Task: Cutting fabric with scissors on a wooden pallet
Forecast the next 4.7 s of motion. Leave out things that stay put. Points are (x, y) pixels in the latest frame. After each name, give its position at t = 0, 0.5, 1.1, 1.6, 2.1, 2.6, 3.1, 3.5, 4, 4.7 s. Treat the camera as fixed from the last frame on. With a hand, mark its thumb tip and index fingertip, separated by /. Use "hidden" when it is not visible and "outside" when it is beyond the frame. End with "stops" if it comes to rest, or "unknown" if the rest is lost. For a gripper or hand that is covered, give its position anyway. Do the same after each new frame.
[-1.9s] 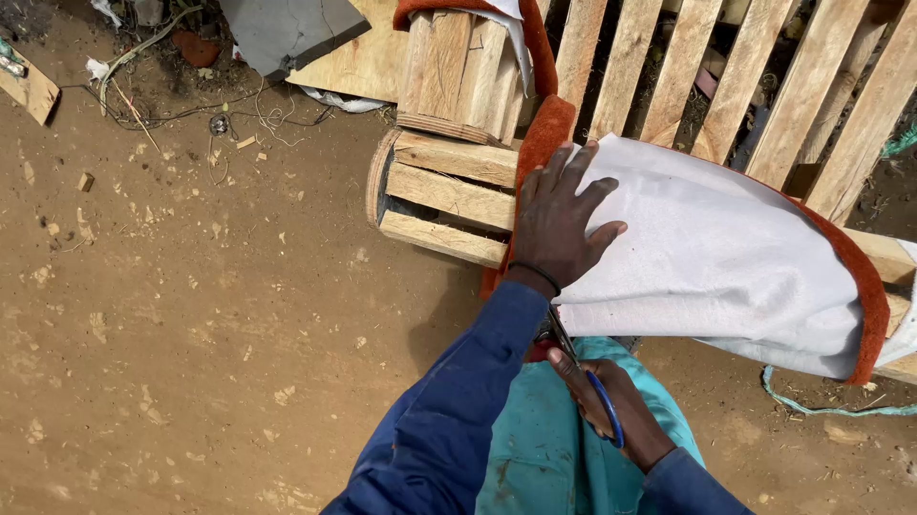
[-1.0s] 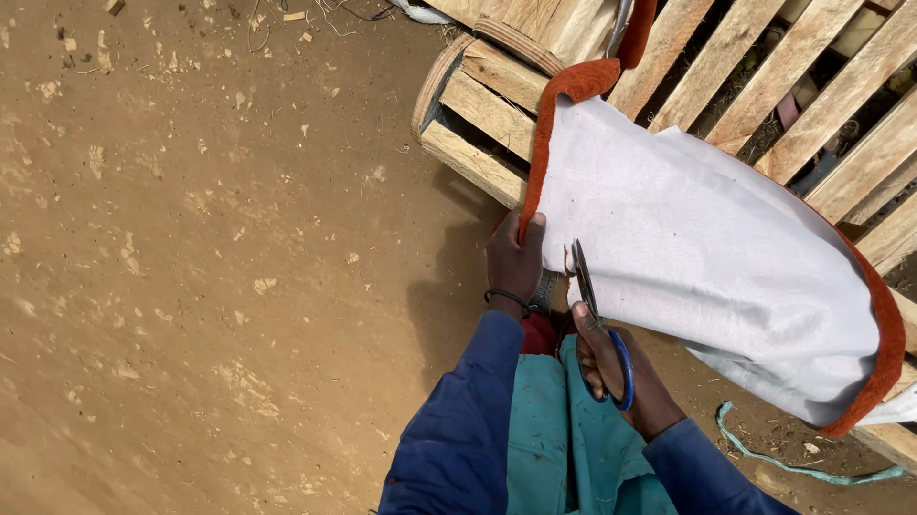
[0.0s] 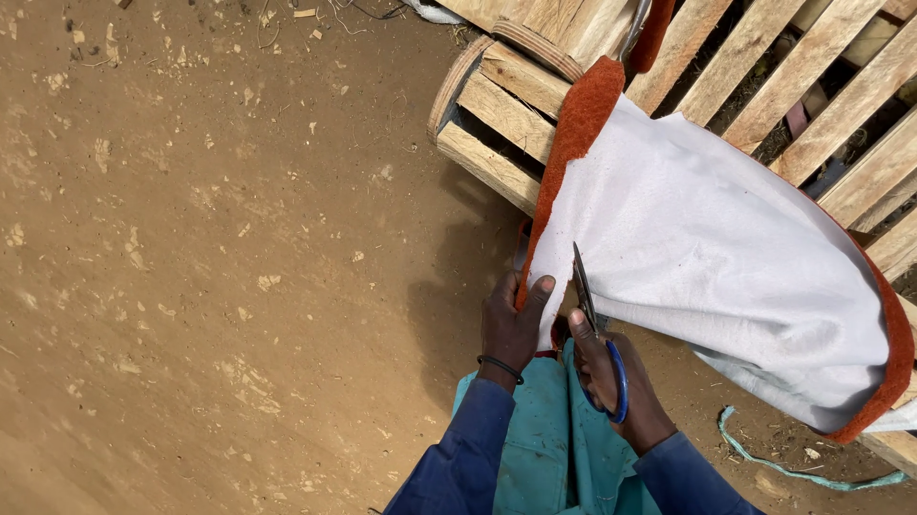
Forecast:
blue-handled scissors: (595, 329) (585, 319) (580, 306) (575, 296) (578, 308) (559, 281) (551, 268) (541, 250) (542, 241) (544, 240)
large orange fabric with white backing: (709, 243) (703, 240) (725, 244) (691, 236) (674, 235) (662, 232) (660, 232) (663, 229) (675, 228) (666, 225)
left hand: (551, 277)/(541, 293) (531, 293)/(518, 318) (593, 245)/(551, 185) (443, 144)/(443, 162) (509, 208)/(492, 208) (478, 208)/(492, 207) (518, 200)/(512, 216) (522, 218)/(514, 215) (511, 219)/(505, 216) (458, 122)/(471, 124)
right hand: (574, 310)/(590, 366) (562, 298)/(579, 352) (559, 292)/(584, 338) (552, 283)/(585, 331) (557, 297)/(576, 347) (538, 269)/(555, 315) (528, 258)/(548, 309) (510, 235)/(536, 286) (511, 233)/(533, 282) (521, 228)/(541, 280)

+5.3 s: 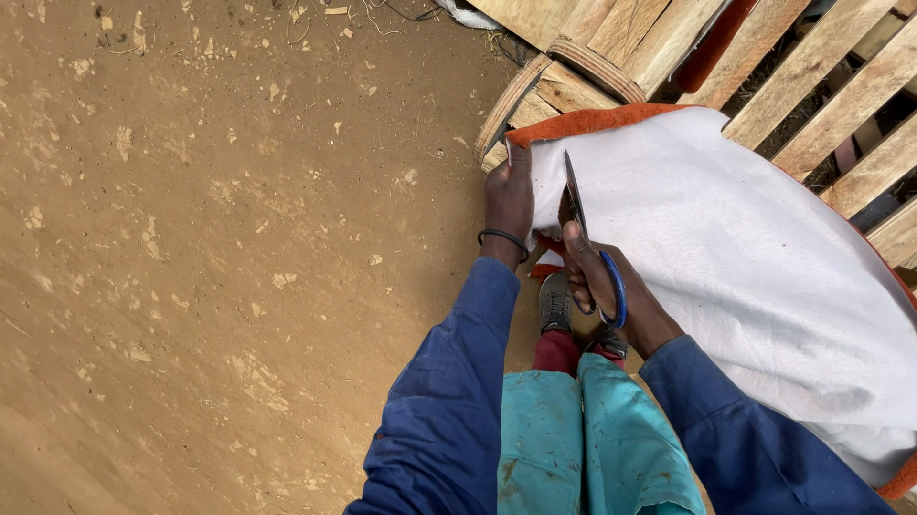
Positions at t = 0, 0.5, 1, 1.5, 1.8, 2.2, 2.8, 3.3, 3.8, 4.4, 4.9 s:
blue-handled scissors: (586, 236) (574, 213) (566, 190) (577, 204) (584, 204) (794, 229) (861, 295) outside (905, 436) outside outside
large orange fabric with white backing: (716, 257) (718, 262) (725, 260) (729, 262) (739, 264) (752, 284) (752, 284) (716, 286) (749, 302) outside outside
white and orange fabric strip: hidden hidden (512, 200) (509, 209) (520, 220) (413, 208) outside (610, 73) stops
left hand: (521, 144)/(540, 171) (529, 147)/(544, 189) (521, 168)/(520, 184) (516, 194)/(526, 190) (537, 223)/(540, 220) (352, 179)/(358, 177) outside (674, 297)/(625, 254) (707, 340)/(675, 351) outside (851, 473)/(800, 451)
right hand: (568, 220)/(576, 274) (560, 200)/(564, 255) (533, 183)/(562, 237) (544, 191)/(572, 249) (561, 191)/(583, 254) (762, 203)/(742, 268) (833, 271)/(810, 325) outside (885, 454)/(896, 474) outside outside

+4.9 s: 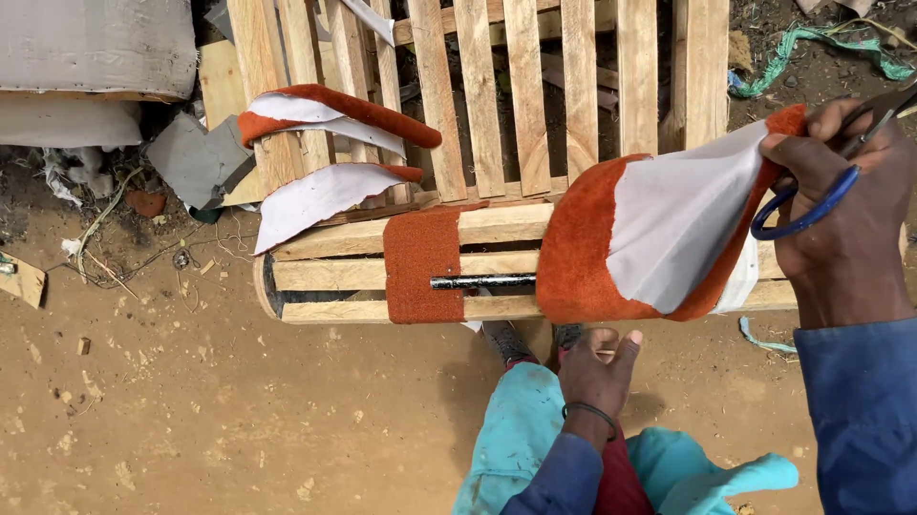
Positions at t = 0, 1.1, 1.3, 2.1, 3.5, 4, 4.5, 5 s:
blue-handled scissors: (845, 157) (637, 280) (621, 278) (781, 198) (592, 282) (596, 301) (289, 176) (511, 253)
large orange fabric with white backing: (666, 229) (569, 227) (561, 223) (576, 234) (516, 232) (522, 220) stops
black metal hammer: (487, 282) (487, 282) (487, 282) (487, 282) (487, 282) (521, 325) (272, 220) (293, 239)
left hand: (638, 334)/(620, 341) (451, 222)/(411, 236) (501, 280)/(456, 303) (397, 274)/(414, 285) (410, 298)/(413, 289) (415, 301)/(405, 287) (393, 277)/(387, 272) (419, 307)/(405, 285)
right hand: (766, 145)/(822, 137) (609, 291)/(642, 312) (605, 297)/(633, 312) (736, 214)/(757, 214) (555, 281)/(577, 316) (589, 315)/(591, 325) (287, 210)/(296, 206) (480, 261)/(507, 285)

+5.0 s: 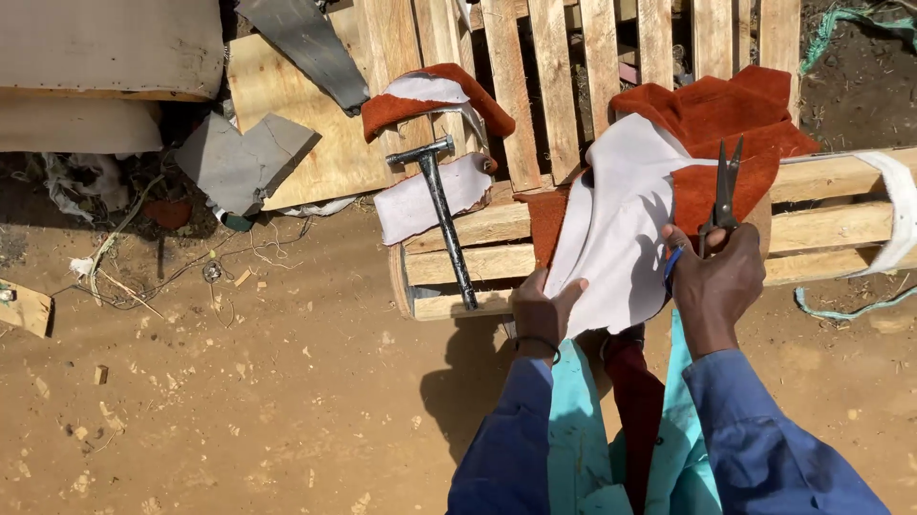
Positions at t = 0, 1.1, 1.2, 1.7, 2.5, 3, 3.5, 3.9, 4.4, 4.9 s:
blue-handled scissors: (716, 215) (883, 404) (851, 383) (810, 404) (658, 444) (663, 420) (662, 415) (657, 412) (660, 408) (653, 396)
large orange fabric with white backing: (652, 193) (754, 245) (734, 246) (750, 230) (735, 249) (728, 251) (721, 247) (724, 244) stops
left hand: (583, 283)/(545, 265) (602, 265)/(604, 275) (591, 287)/(586, 303) (612, 343)/(589, 315) (624, 344)/(612, 332) (601, 338)/(609, 334) (593, 338)/(598, 327) (593, 339)/(607, 337) (591, 332)/(597, 344) (588, 324)/(608, 349)
right hand: (669, 228)/(714, 248) (817, 379)/(836, 395) (787, 367)/(798, 375) (787, 386)/(778, 403) (650, 433)/(659, 474) (657, 411)/(667, 450) (650, 414)/(666, 454) (648, 410)/(660, 448) (648, 393)/(651, 436) (636, 382)/(640, 431)

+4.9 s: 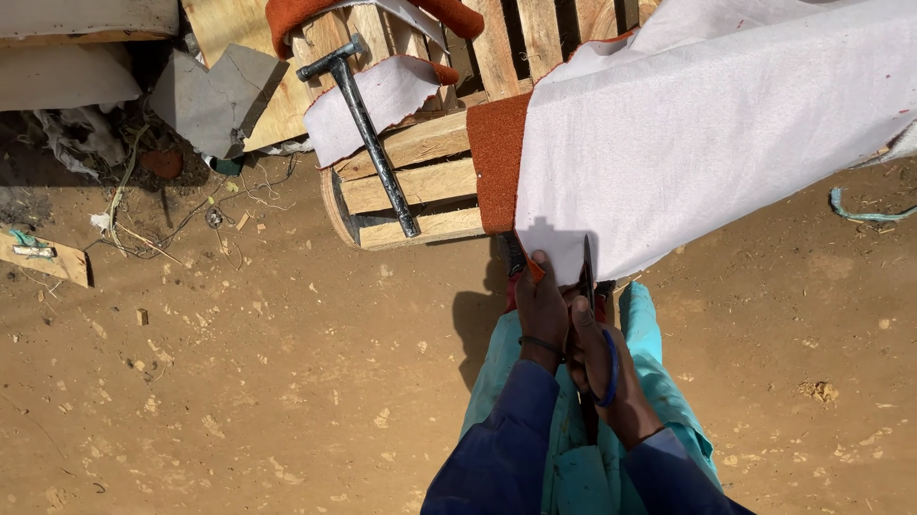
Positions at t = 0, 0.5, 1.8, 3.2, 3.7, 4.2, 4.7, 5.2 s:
blue-handled scissors: (596, 315) (599, 292) (608, 198) (762, 112) (818, 211) (706, 329) (616, 374) (608, 377)
large orange fabric with white backing: (688, 129) (693, 120) (717, 108) (710, 97) (715, 112) (719, 133) (704, 138) (705, 149)
left hand: (537, 242)/(561, 268) (534, 257)/(557, 267) (533, 281)/(545, 258) (571, 58)/(515, 61) (505, 144)/(513, 160) (600, 288)/(596, 255) (566, 282)/(558, 263) (567, 288)/(572, 268)
right hand: (578, 300)/(581, 352) (583, 270)/(592, 328) (588, 179)/(591, 239) (703, 110)/(737, 154) (757, 236)/(786, 233) (677, 317)/(692, 353) (594, 364)/(617, 412) (588, 362)/(609, 411)

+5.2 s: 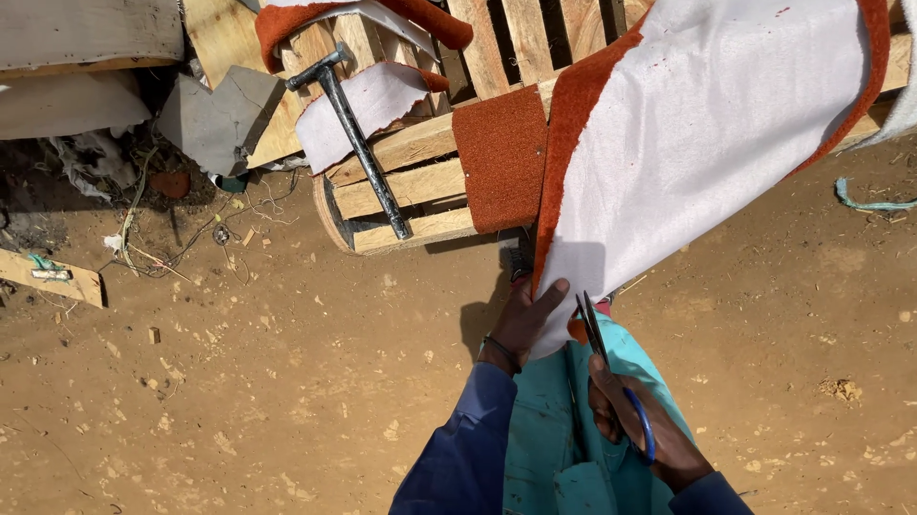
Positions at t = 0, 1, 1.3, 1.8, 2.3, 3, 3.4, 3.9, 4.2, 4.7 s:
blue-handled scissors: (610, 372) (599, 313) (600, 303) (602, 271) (608, 262) (779, 54) (807, 60) (851, 156) (740, 260) (661, 375)
large orange fabric with white backing: (695, 136) (691, 121) (694, 116) (695, 105) (695, 102) (688, 80) (672, 93) (668, 124) (655, 135) (659, 155)
left hand: (564, 282)/(569, 263) (569, 298)/(568, 282) (559, 301)/(556, 284) (564, 316)/(556, 296) (569, 345)/(552, 308) (626, 73)/(553, 47) (537, 55)/(528, 73) (593, 227)/(566, 246) (611, 269)/(599, 250) (610, 292)/(613, 296)
right hand: (589, 357)/(613, 407) (585, 300)/(599, 351) (582, 288)/(609, 336) (589, 251)/(598, 308) (585, 251)/(605, 301) (727, 76)/(780, 95) (795, 99)/(807, 100) (829, 201)/(839, 202) (708, 257)/(715, 287) (639, 372)/(681, 404)

